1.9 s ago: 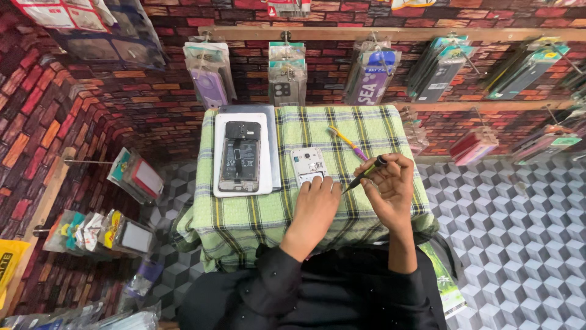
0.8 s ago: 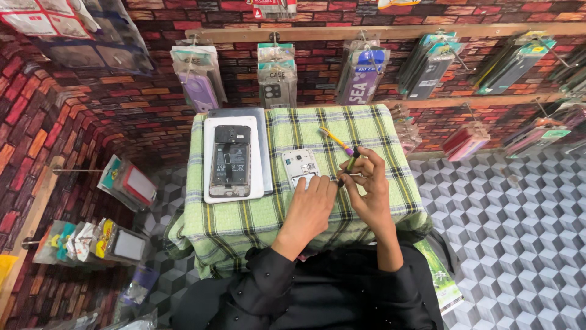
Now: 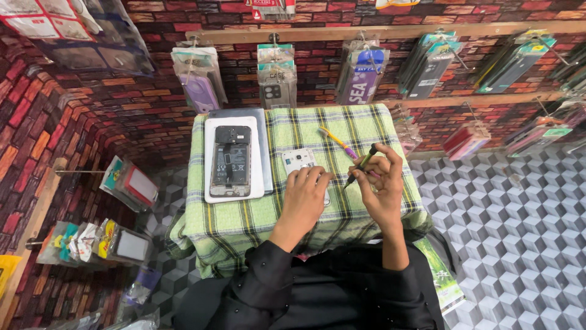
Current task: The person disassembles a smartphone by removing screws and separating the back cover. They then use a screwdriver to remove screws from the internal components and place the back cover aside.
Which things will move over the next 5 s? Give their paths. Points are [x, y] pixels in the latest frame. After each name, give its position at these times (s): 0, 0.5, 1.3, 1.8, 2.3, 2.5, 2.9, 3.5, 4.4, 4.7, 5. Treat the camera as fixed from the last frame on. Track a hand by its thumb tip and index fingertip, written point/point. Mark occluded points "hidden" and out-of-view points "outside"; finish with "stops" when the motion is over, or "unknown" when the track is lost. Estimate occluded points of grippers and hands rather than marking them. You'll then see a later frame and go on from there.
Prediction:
white smartphone with exposed back: [300, 165] [300, 164] [300, 165] [302, 170] [302, 173] [302, 172] [306, 175] [303, 178] stops
black and green screwdriver: [360, 167] [360, 167] [359, 168] [360, 169] [359, 170] [359, 170] [354, 175] [332, 182] [332, 187] stops
left hand: [319, 189]/[330, 175] [331, 188]/[328, 180] [323, 185]/[331, 175] [334, 189]/[331, 186] [333, 189]/[333, 178] [330, 188]/[335, 163] [314, 194]/[319, 167] [305, 207]/[307, 197] [296, 205]/[305, 197] stops
right hand: [357, 172]/[378, 145] [356, 171]/[377, 145] [354, 173]/[376, 146] [354, 173]/[377, 146] [354, 174]/[376, 147] [353, 173]/[377, 147] [348, 178]/[372, 151] [326, 187]/[344, 160] [332, 194]/[345, 173] stops

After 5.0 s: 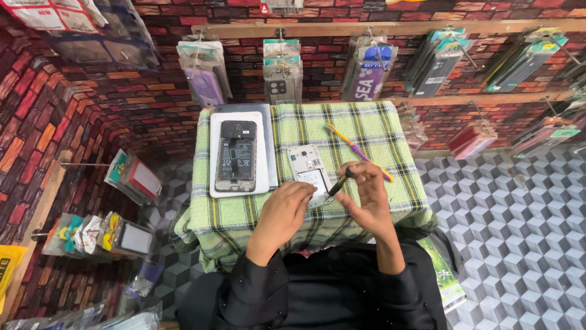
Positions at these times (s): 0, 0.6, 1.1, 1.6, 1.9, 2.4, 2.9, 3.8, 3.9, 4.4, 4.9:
black and green screwdriver: [338, 185] [342, 183] [342, 182] [344, 181] [360, 175] [357, 176] [355, 174] [343, 183] [344, 181] [355, 169] [343, 184]
left hand: [306, 199]/[313, 190] [313, 201]/[316, 191] [316, 202]/[318, 193] [320, 205]/[319, 196] [325, 203]/[321, 200] [318, 204]/[320, 199] [322, 196]/[319, 190] [323, 189]/[321, 187] [322, 189]/[319, 187] [304, 186]/[302, 181] [304, 212]/[306, 191]
right hand: [340, 192]/[355, 169] [336, 194]/[357, 165] [340, 194]/[361, 166] [348, 188]/[366, 163] [359, 180]/[384, 157] [356, 183]/[380, 158] [353, 182]/[364, 162] [330, 192]/[332, 187] [331, 191]/[333, 185] [346, 182]/[346, 175] [343, 188]/[352, 176]

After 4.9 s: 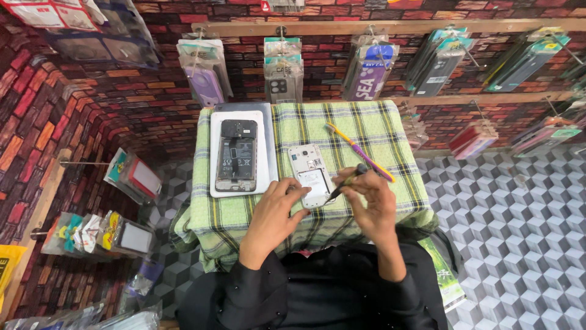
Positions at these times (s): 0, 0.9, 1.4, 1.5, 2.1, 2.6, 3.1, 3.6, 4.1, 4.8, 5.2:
black and green screwdriver: [344, 184] [325, 190] [323, 188] [320, 189] [327, 191] [329, 190] [336, 186] [334, 187] [334, 187] [332, 184] [352, 176]
left hand: [305, 212]/[307, 191] [299, 209]/[307, 197] [303, 209]/[308, 197] [302, 209]/[307, 198] [301, 205]/[304, 201] [302, 208]/[304, 204] [303, 209]/[301, 199] [304, 204]/[303, 198] [307, 198]/[305, 192] [318, 194]/[320, 191] [327, 198]/[333, 182]
right hand: [345, 188]/[354, 176] [325, 193]/[342, 174] [313, 197]/[333, 174] [315, 199]/[332, 176] [328, 198]/[346, 179] [334, 196]/[351, 179] [342, 191]/[361, 173] [341, 193]/[357, 173] [339, 193]/[357, 173] [329, 193]/[326, 186] [339, 181]/[339, 174]

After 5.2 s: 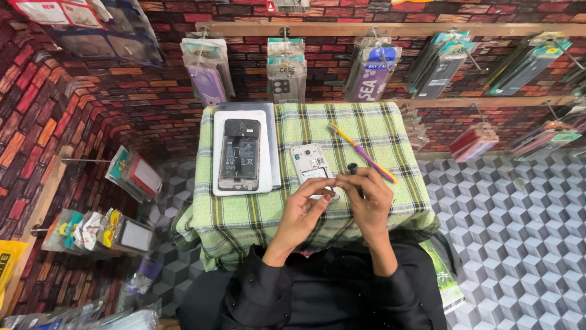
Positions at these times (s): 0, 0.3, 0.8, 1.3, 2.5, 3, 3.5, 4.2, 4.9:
black and green screwdriver: [355, 176] [359, 176] [362, 163] [367, 166] [332, 184] [327, 189] [333, 191] stops
left hand: [330, 198]/[336, 182] [337, 208]/[340, 181] [316, 210]/[312, 198] [313, 209]/[309, 198] stops
right hand: [341, 180]/[342, 174] [346, 177]/[348, 174] [355, 172]/[351, 167] [360, 177]/[352, 163] [323, 191]/[345, 167] [326, 199]/[338, 175] [334, 198]/[349, 180] stops

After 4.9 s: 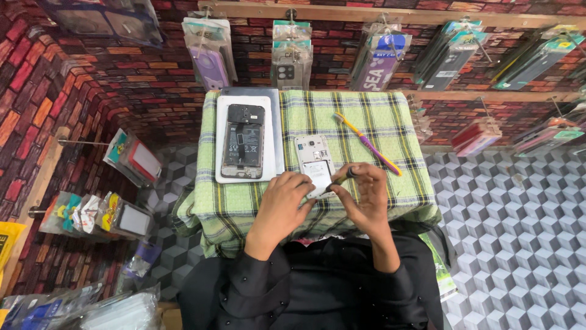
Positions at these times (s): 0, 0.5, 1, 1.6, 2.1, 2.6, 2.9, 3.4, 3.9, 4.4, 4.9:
white smartphone with exposed back: [316, 166] [315, 167] [316, 166] [316, 166] [316, 166] [316, 166] [316, 165] [316, 166] [315, 166] [318, 161] [321, 151]
black and green screwdriver: [338, 182] [336, 185] [340, 185] [338, 185] [341, 185] [341, 184] [343, 184] [341, 183] [341, 182] [363, 171] [374, 173]
right hand: [334, 190]/[354, 170] [336, 194]/[354, 177] [337, 193]/[363, 177] [342, 193]/[360, 178] [342, 190]/[363, 176] [342, 190]/[362, 175] [335, 189]/[361, 174] [343, 189]/[361, 174] [344, 186]/[366, 167] [363, 169]/[370, 148] [351, 171]/[354, 161]

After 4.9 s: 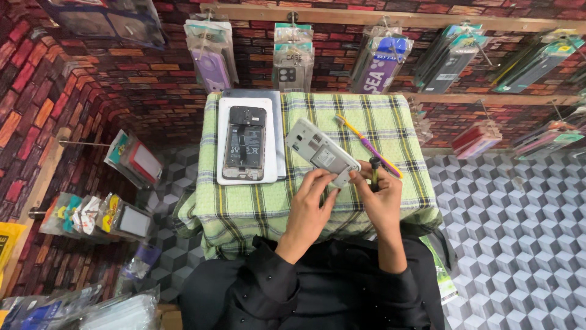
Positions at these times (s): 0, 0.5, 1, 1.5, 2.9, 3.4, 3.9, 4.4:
white smartphone with exposed back: [322, 152] [315, 165] [316, 165] [319, 158] [312, 155] [314, 155] [310, 161] [305, 163]
black and green screwdriver: [375, 174] [359, 183] [361, 175] [362, 173] [360, 182] [359, 183] [344, 189] [353, 187]
left hand: [338, 192]/[334, 175] [337, 195]/[330, 175] [337, 196]/[330, 175] [336, 196]/[331, 168] [330, 188]/[327, 180] [328, 188]/[324, 179] [315, 185]/[310, 178] [317, 188]/[313, 180]
right hand: [352, 173]/[355, 163] [349, 182]/[346, 169] [353, 179]/[353, 160] [352, 173]/[359, 166] [340, 183]/[339, 179] [338, 183]/[340, 168] [326, 193]/[323, 178] [337, 184]/[336, 183]

